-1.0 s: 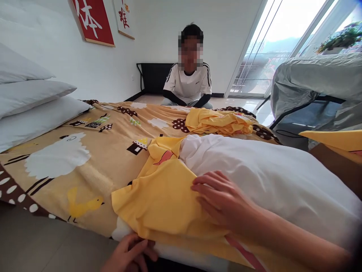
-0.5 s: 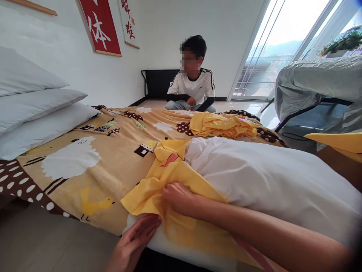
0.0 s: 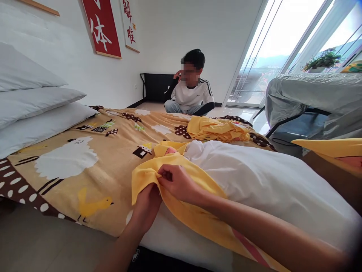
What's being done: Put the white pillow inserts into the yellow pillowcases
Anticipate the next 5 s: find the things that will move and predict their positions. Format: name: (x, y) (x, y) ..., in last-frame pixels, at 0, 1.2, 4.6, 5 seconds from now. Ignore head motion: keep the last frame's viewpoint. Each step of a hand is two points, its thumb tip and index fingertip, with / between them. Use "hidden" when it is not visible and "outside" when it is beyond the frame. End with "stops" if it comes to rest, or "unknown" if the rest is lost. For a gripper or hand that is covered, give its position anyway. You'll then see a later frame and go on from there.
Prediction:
yellow pillowcase with pink print: (175, 189) (173, 195) (165, 199) (168, 202)
left hand: (155, 177)/(159, 166) (158, 192)/(160, 181) unknown
right hand: (159, 179)/(161, 181) (168, 183)/(168, 187) (152, 175)/(155, 175) (148, 174)/(149, 178)

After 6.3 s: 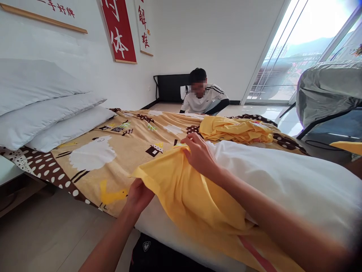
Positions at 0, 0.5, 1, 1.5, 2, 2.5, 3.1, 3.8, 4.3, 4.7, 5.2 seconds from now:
yellow pillowcase with pink print: (181, 189) (184, 199) (184, 200) (183, 202) (181, 186) (182, 185) (181, 200) (179, 204) (179, 196) (178, 189) (171, 193)
left hand: (149, 173)/(151, 166) (161, 170)/(157, 162) (155, 179)/(153, 178) (154, 180)/(155, 176) (147, 170)/(152, 163) (141, 165)/(148, 157) (150, 170)/(152, 165) (146, 176)/(152, 172) (151, 184)/(156, 178) (146, 197)/(152, 194) (133, 184)/(136, 176)
right hand: (183, 150)/(178, 149) (161, 174)/(167, 178) (159, 173)/(162, 175) (156, 188)/(156, 186) (191, 208)/(190, 212) (209, 188)/(216, 194) (154, 176)/(161, 180) (150, 181)/(152, 185) (176, 158)/(182, 162) (176, 141)/(175, 145) (198, 174)/(207, 177)

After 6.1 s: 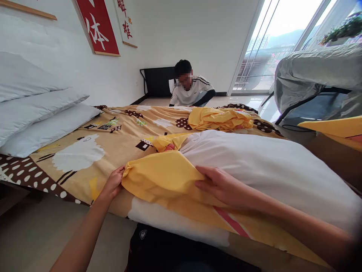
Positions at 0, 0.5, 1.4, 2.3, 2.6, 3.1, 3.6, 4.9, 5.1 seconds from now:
yellow pillowcase with pink print: (167, 180) (162, 174) (167, 169) (164, 178) (165, 180) (160, 183) (164, 188) (167, 187) (162, 189)
white pillow insert: (263, 172) (263, 172) (263, 172) (263, 172) (263, 172) (247, 174) (242, 168) (251, 166) (252, 166)
right hand: (195, 182)/(200, 186) (181, 189)/(186, 186) (190, 165)/(185, 166) (175, 156)/(177, 155) (180, 155)/(182, 156) (199, 143)/(203, 136) (198, 151)/(199, 142) unknown

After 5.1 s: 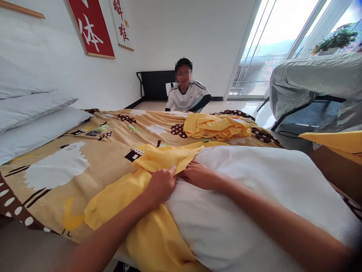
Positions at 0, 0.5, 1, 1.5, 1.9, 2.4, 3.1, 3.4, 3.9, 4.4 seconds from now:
yellow pillowcase with pink print: (150, 212) (149, 188) (151, 172) (151, 181) (148, 208) (143, 197) (146, 200) (144, 205) (140, 204) (141, 209)
white pillow insert: (257, 200) (252, 196) (247, 197) (271, 228) (282, 263) outside (286, 259) outside outside outside
left hand: (176, 173)/(174, 177) (180, 191)/(183, 191) (126, 142)/(124, 141) (149, 148)/(146, 142) (155, 172)/(152, 168) (129, 160)/(130, 157) (124, 173)/(134, 162) (138, 180)/(142, 164) (131, 182)/(135, 181) (143, 190)/(138, 180)
right hand: (182, 175)/(175, 178) (170, 168)/(168, 158) (171, 139)/(172, 140) (169, 142)/(170, 137) (178, 175)/(169, 162) (168, 153)/(173, 149) (166, 155)/(162, 155) (156, 162)/(161, 159) (158, 163)/(164, 152) (162, 152)/(157, 149)

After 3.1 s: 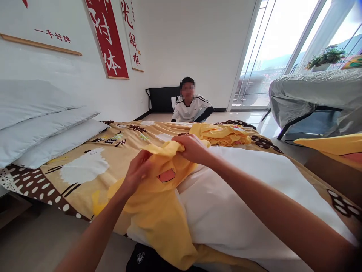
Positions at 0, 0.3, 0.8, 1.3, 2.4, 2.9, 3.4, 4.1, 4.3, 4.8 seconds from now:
yellow pillowcase with pink print: (161, 187) (160, 190) (157, 189) (159, 190) (158, 194) (162, 189) (158, 188) (157, 191) (157, 193) (154, 192)
left hand: (153, 158)/(156, 154) (161, 163)/(161, 156) (156, 165)/(157, 166) (164, 169)/(161, 164) (168, 145)/(165, 151) (170, 159)/(169, 159) (155, 157)/(158, 159) (149, 154)/(145, 164) (156, 159)/(155, 159) (151, 144)/(148, 153)
right hand: (177, 151)/(174, 151) (172, 153)/(175, 151) (174, 152)/(176, 147) (177, 143)/(173, 143) (170, 161)/(173, 161) (173, 152)/(178, 154) (187, 142)/(193, 146) (173, 151)/(172, 154) (170, 150)/(169, 151) (167, 164)/(171, 164)

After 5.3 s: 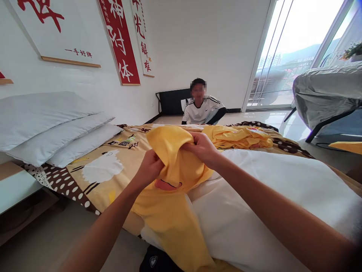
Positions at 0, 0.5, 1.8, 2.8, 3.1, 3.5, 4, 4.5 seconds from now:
left hand: (168, 156)/(166, 161) (161, 152)/(162, 150) (163, 154)/(163, 160) (166, 159)/(165, 157) (168, 157)/(169, 155) (165, 156)/(168, 157) (160, 160)/(166, 158) (176, 163)/(174, 154)
right hand: (177, 146)/(177, 144) (184, 145)/(193, 151) (169, 151)/(181, 157) (184, 139)/(188, 142) (174, 158)/(175, 157) (176, 154)/(178, 163) (182, 150)/(183, 156) (181, 152)/(179, 158)

